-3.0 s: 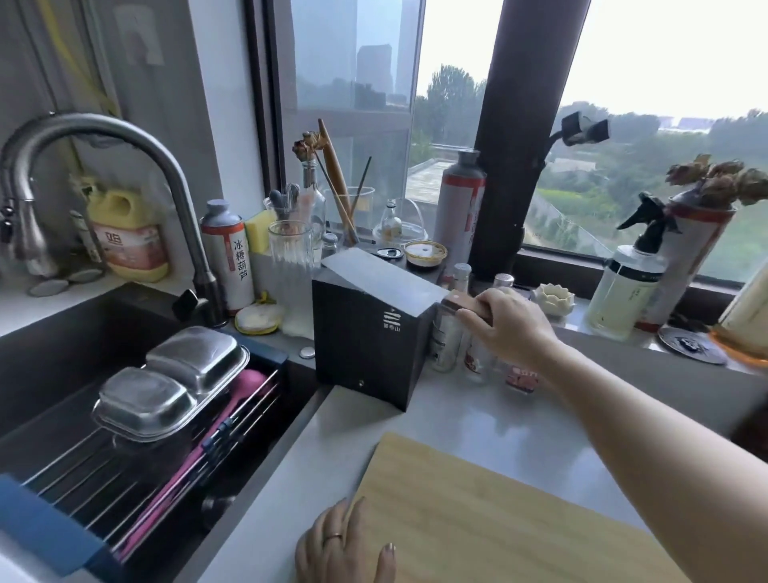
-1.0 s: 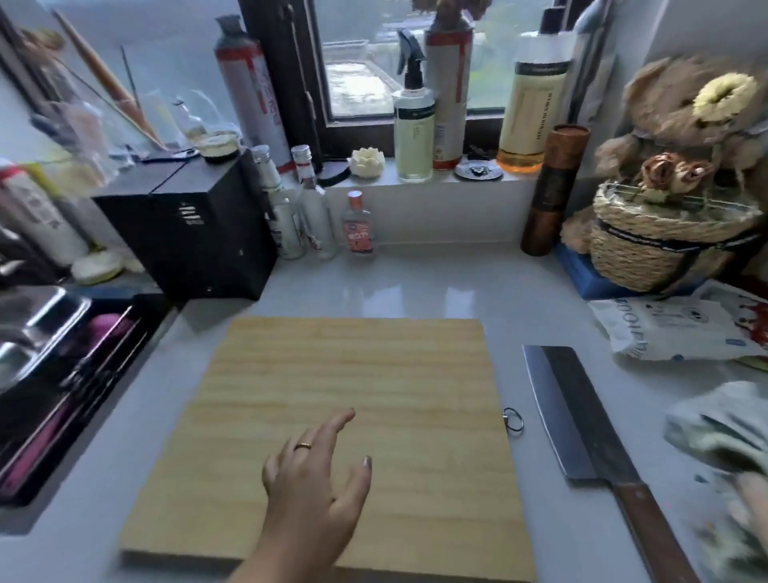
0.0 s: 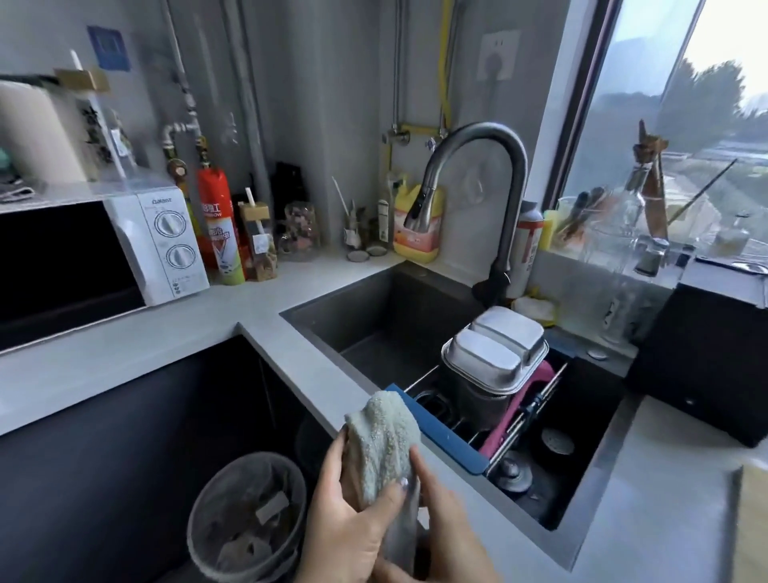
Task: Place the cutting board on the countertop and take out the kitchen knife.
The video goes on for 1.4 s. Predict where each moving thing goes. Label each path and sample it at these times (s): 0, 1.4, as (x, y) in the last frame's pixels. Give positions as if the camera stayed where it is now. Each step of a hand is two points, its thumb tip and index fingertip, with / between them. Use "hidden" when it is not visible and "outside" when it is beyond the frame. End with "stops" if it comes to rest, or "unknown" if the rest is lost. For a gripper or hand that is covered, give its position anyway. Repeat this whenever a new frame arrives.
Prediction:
pale green cleaning cloth: (382, 457) (330, 274)
left hand: (409, 491)/(370, 426) (330, 268)/(327, 261)
right hand: (362, 561)/(384, 452) (340, 338)/(355, 329)

